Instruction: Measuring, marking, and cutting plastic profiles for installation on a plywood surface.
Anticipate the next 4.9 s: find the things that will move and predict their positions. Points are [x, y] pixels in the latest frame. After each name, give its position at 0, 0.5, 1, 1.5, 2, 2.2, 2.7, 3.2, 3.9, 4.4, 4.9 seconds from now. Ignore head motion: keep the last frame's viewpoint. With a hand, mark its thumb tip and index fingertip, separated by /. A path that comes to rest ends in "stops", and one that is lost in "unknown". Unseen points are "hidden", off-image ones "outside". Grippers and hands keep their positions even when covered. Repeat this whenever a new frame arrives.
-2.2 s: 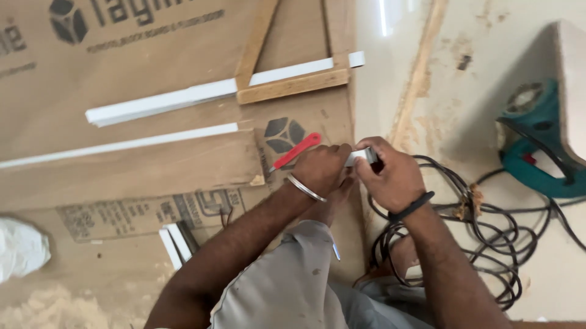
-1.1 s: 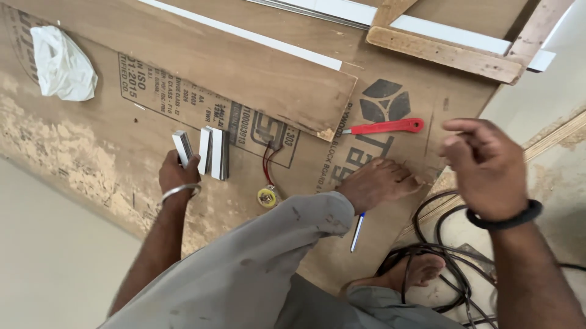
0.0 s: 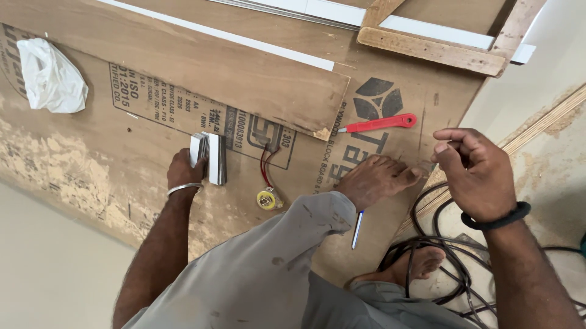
bundle of short white strips: [197, 151] [193, 152] [199, 149] [197, 165] stops
triangular wooden frame: [440, 37] [440, 37] [440, 37] [440, 37] [440, 37] [440, 37] [461, 10] hidden hidden outside outside
blue and white pen: [356, 228] [356, 228] [356, 228] [356, 228] [356, 228] [362, 221] [363, 217] [371, 214] [383, 220] [426, 182] [442, 157]
yellow tape measure with red cord: [267, 199] [267, 199] [267, 199] [267, 199] [267, 199] [267, 199] [267, 199] [267, 199] [272, 213] [342, 179] [394, 173]
left hand: [206, 159]/[191, 153] [202, 161]/[188, 156] [206, 159]/[192, 153] [200, 165]/[184, 149] [358, 111]/[367, 90] [419, 88]/[446, 53] [431, 58]/[456, 32] unknown
right hand: [440, 146]/[439, 137] [440, 147]/[438, 137] [440, 148]/[438, 140] [383, 263]/[374, 246] [361, 252]/[367, 247] [367, 252]/[369, 243] [371, 245]/[374, 245] [378, 242]/[376, 239] [389, 252]/[388, 213] [414, 219]/[415, 215] [437, 185]/[435, 181]

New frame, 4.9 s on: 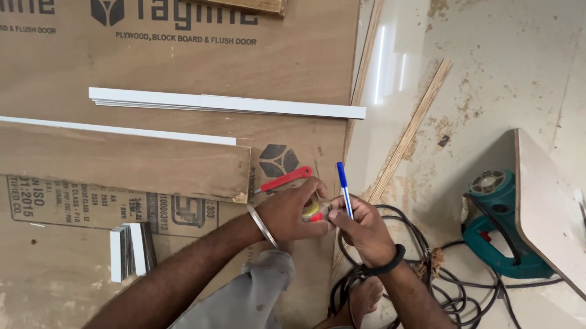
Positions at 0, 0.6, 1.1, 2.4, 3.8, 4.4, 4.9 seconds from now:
stack of long white strips: [229, 104] [229, 104] [229, 104] [229, 104] [229, 104] [229, 104] [247, 100]
blue and white pen: [345, 190] [417, 102] [395, 94] [339, 119] [339, 230] [335, 254] [335, 254]
yellow tape measure with red cord: [314, 211] [220, 113] [229, 103] [228, 101] [221, 99] stops
left hand: [327, 227]/[319, 193] [227, 115]/[223, 109] [234, 105]/[232, 99] [232, 105]/[230, 97] [231, 103]/[228, 97] stops
right hand: [332, 212]/[332, 210] [397, 116]/[398, 120] [379, 106]/[382, 110] [318, 112]/[315, 106] [336, 231]/[335, 232] [333, 123]/[337, 112] [331, 116]/[335, 99]

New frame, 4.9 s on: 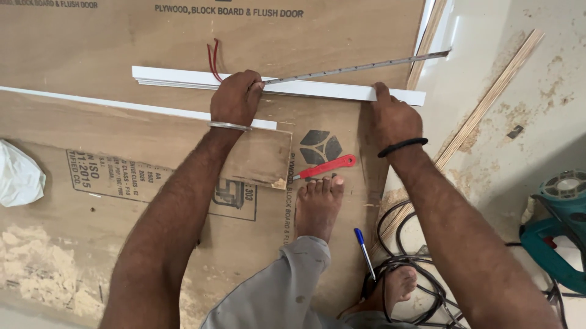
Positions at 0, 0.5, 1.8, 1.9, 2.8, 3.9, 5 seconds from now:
stack of long white strips: [279, 87] [283, 83] [279, 88] [278, 87] [308, 99] [311, 98] [311, 113]
yellow tape measure with red cord: [255, 85] [233, 248] [239, 279] stops
left hand: [260, 86]/[257, 83] [239, 244]/[238, 246] [281, 91]/[282, 82] [283, 90]/[284, 82] [329, 104]/[332, 94] [328, 102]/[330, 94] [380, 137]/[380, 122]
right hand: [373, 104]/[379, 84] [375, 99]/[381, 81] [378, 101]/[381, 85] [380, 101]/[384, 86] [440, 122]/[452, 99] [473, 99]/[453, 108] [439, 159]/[470, 126]

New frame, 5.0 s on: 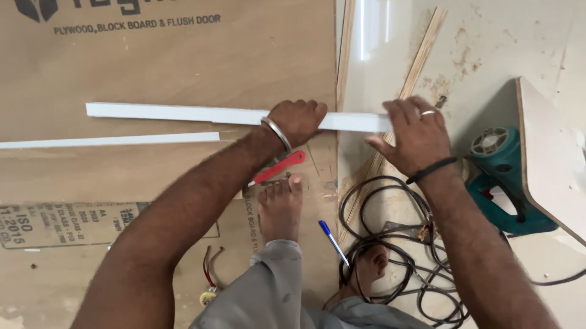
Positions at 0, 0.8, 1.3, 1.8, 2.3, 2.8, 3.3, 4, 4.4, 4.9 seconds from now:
stack of long white strips: [245, 116] [256, 110] [261, 103] [264, 102] [265, 104] [265, 105] [272, 101] [270, 100] [270, 101] [283, 100]
left hand: [319, 128]/[316, 114] [314, 126]/[310, 106] [307, 104]/[313, 87] [303, 109]/[314, 91] [311, 107]/[317, 93] [312, 109]/[317, 92] [314, 105]/[321, 91] [315, 103]/[321, 88] [314, 102]/[320, 89] [323, 99]/[325, 88]
right hand: [371, 140]/[390, 105] [379, 132]/[397, 117] [379, 109]/[396, 94] [409, 99]/[429, 81] [422, 101]/[428, 90] [422, 99]/[423, 90] [429, 98]/[428, 91] [424, 98]/[424, 94] [424, 96]/[426, 93] [436, 83]/[437, 79]

